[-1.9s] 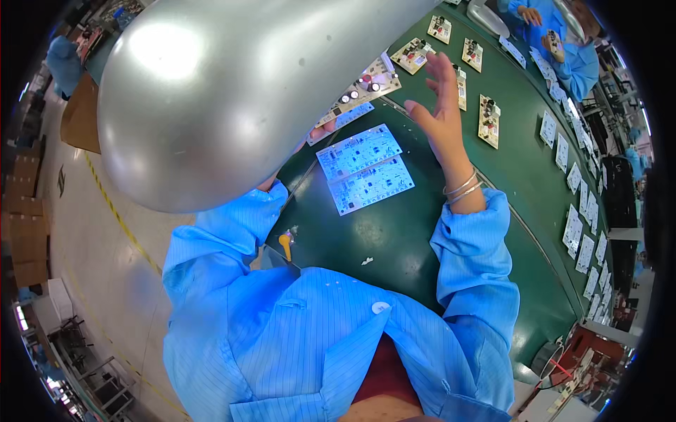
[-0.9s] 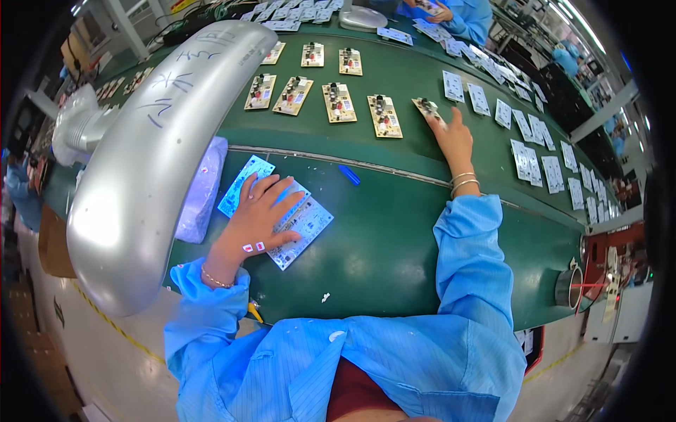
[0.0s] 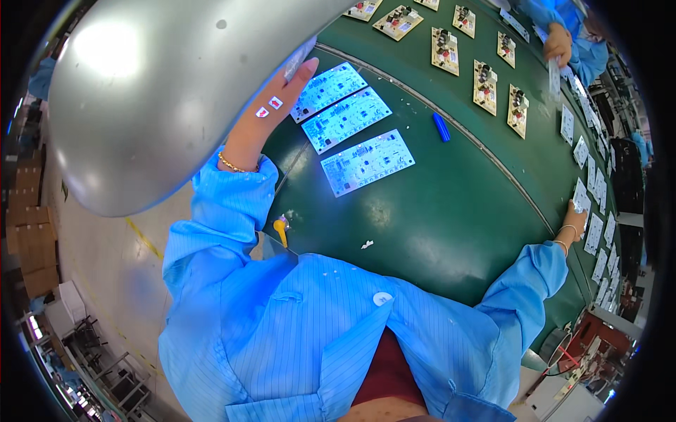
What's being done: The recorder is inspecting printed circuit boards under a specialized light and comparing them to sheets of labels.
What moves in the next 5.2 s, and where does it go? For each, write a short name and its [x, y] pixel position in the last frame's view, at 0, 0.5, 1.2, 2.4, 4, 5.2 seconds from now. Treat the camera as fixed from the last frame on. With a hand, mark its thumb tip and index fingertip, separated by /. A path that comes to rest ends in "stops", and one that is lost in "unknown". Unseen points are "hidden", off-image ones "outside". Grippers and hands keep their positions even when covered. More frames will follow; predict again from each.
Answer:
printed circuit board: [580, 197] [584, 199] [501, 110] [369, 98] [379, 82] [386, 89]
left hand: [305, 63]/[299, 48] [320, 63]/[312, 67] [305, 60]/[293, 62] [330, 118]/[313, 50] [342, 111]/[328, 50] [355, 122]/[332, 41]
right hand: [570, 200]/[584, 210] [579, 203]/[589, 214] [509, 127]/[533, 114] [381, 123]/[402, 80] [401, 109]/[432, 59] [411, 112]/[428, 64]

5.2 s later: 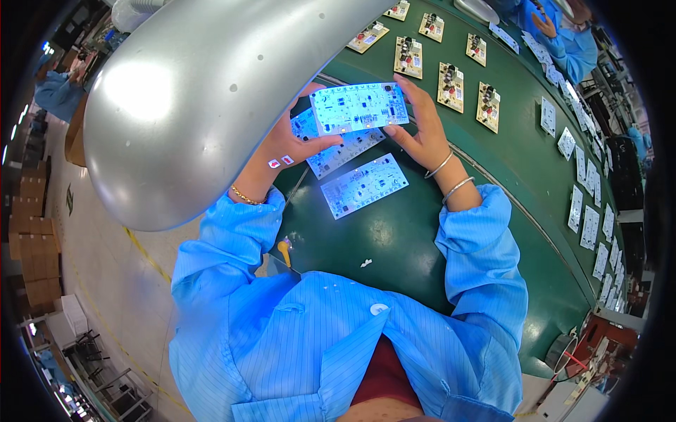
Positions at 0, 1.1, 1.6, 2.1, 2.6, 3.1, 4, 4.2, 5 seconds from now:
printed circuit board: [359, 108] [347, 130] [512, 83] [498, 63] stops
printed circuit board: [548, 116] [548, 116] [548, 116] [548, 116] [541, 112] [454, 52] [363, 84] [363, 89] [370, 94]
printed circuit board: [364, 186] [364, 186] [364, 186] [364, 186] [364, 186] [368, 188] [375, 202] stops
printed circuit board: [344, 151] [344, 151] [344, 151] [344, 151] [344, 151] [370, 145] [357, 164] stops
left hand: [335, 140]/[306, 69] [307, 87]/[336, 114] [299, 90]/[302, 107] [306, 101]/[313, 109] [322, 140]/[346, 98] [368, 167]/[386, 137] [315, 128]/[279, 67] [318, 128]/[272, 66] [331, 131]/[271, 65]
right hand: [386, 127]/[399, 80] [407, 120]/[380, 112] [522, 103]/[518, 98] [520, 93]/[527, 90] [534, 120]/[548, 125] [474, 82]/[486, 65] [383, 106]/[398, 49] [382, 113]/[401, 54] [386, 120]/[408, 57]

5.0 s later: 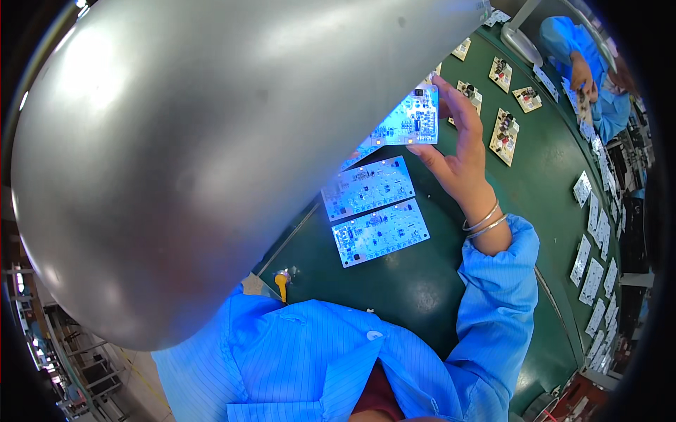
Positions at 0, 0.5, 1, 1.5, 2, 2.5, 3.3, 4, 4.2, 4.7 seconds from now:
printed circuit board: [396, 118] [398, 117] [384, 128] [393, 148] [399, 157] [547, 165] [526, 168] stops
printed circuit board: [580, 260] [580, 260] [580, 260] [580, 260] [580, 260] [580, 260] [578, 250] [578, 250] [577, 236] [580, 237]
left hand: [349, 151]/[292, 71] [353, 143]/[336, 84] [311, 85]/[369, 116] [318, 93]/[388, 130] [318, 105]/[385, 144] [327, 114]/[324, 144] [368, 221]/[387, 180] [381, 226]/[393, 176] [383, 225]/[391, 179] [373, 213]/[381, 176]
right hand: [408, 148]/[442, 83] [413, 151]/[442, 90] [452, 108]/[420, 108] [441, 121]/[418, 116] [448, 137]/[430, 131] [553, 181]/[548, 174] [566, 258]/[582, 260] [566, 258]/[581, 259] [565, 244]/[580, 241] [571, 240]/[583, 237]

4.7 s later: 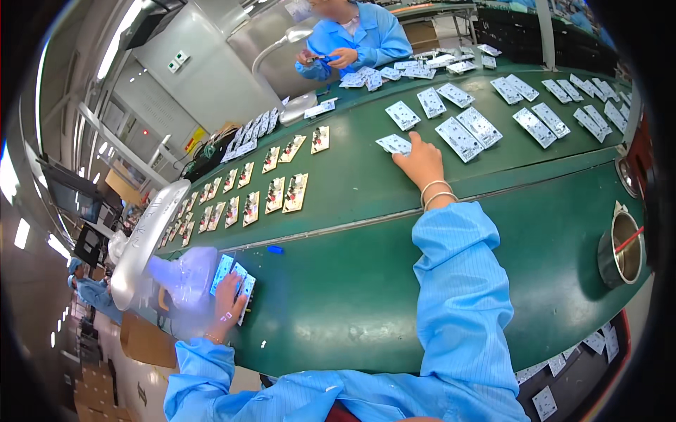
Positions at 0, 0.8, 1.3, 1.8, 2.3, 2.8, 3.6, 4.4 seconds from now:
printed circuit board: [395, 146] [391, 135] [410, 129] [369, 148] [371, 149] [352, 160] [220, 234] [226, 235]
printed circuit board: [237, 279] [237, 279] [237, 279] [237, 279] [256, 267] [255, 275] [241, 271] [238, 271]
printed circuit board: [222, 273] [222, 273] [222, 273] [222, 273] [229, 267] [236, 261] [221, 259] [220, 268]
left hand: [245, 296]/[239, 278] [248, 296]/[241, 276] [271, 295]/[261, 273] [282, 292]/[280, 264] [270, 303]/[269, 273] [262, 307]/[260, 275] stops
right hand: [400, 156]/[412, 136] [394, 145]/[414, 118] [424, 138]/[423, 129] [386, 147]/[400, 138] [378, 155]/[400, 139] [366, 170]/[389, 148] [239, 238]/[216, 215] [242, 242]/[220, 217]

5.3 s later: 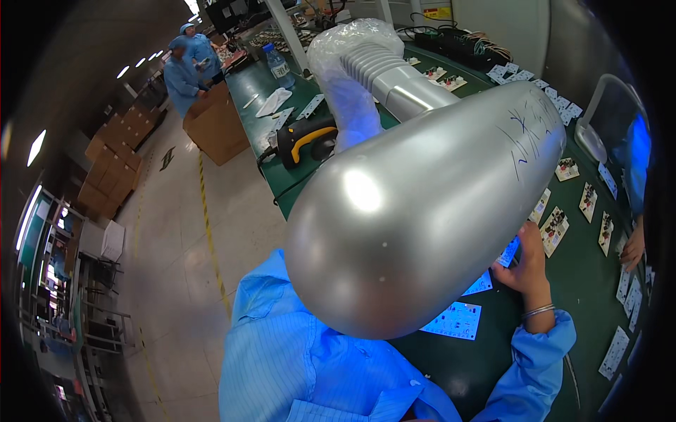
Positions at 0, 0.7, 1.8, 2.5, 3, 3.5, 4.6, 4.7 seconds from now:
printed circuit board: [508, 251] [474, 220] [471, 236] [561, 233] [574, 261] stops
printed circuit board: [610, 351] [610, 351] [610, 351] [610, 351] [610, 351] [612, 345] [507, 243] [507, 244]
left hand: [412, 262]/[418, 212] [437, 245]/[446, 199] [436, 194]/[455, 220] [454, 293]/[473, 262] [438, 326]/[468, 302] [437, 333]/[473, 300] [450, 253]/[450, 185] [449, 252]/[449, 184]
right hand: [493, 257]/[518, 219] [491, 250]/[523, 209] [515, 230]/[502, 246] [580, 255]/[576, 245] [594, 284]/[592, 283] [603, 348]/[615, 355] [492, 258]/[529, 217] [492, 259]/[528, 217]

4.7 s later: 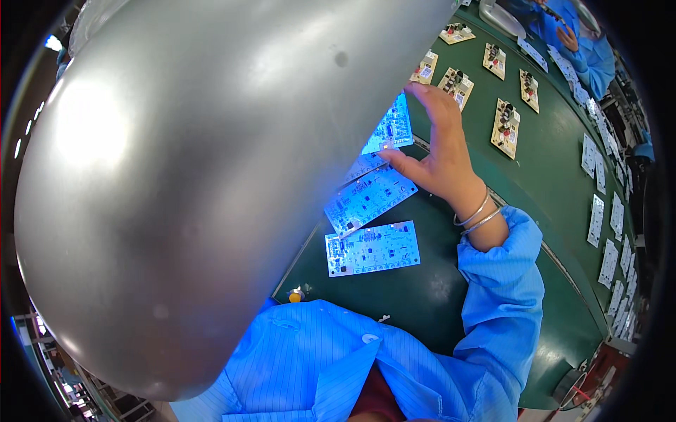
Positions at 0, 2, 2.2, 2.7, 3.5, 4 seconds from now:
printed circuit board: [389, 127] [378, 155] [368, 151] [309, 77] [340, 95] [329, 165]
left hand: [324, 164]/[269, 88] [335, 177]/[321, 165] [332, 179]/[291, 117] [224, 87]/[264, 60] [275, 73]/[320, 84] [249, 159]/[252, 112]
right hand: [385, 152]/[410, 85] [422, 133]/[408, 112] [439, 118]/[407, 102] [550, 141]/[535, 114] [492, 199]/[493, 174] [496, 204]/[504, 175]

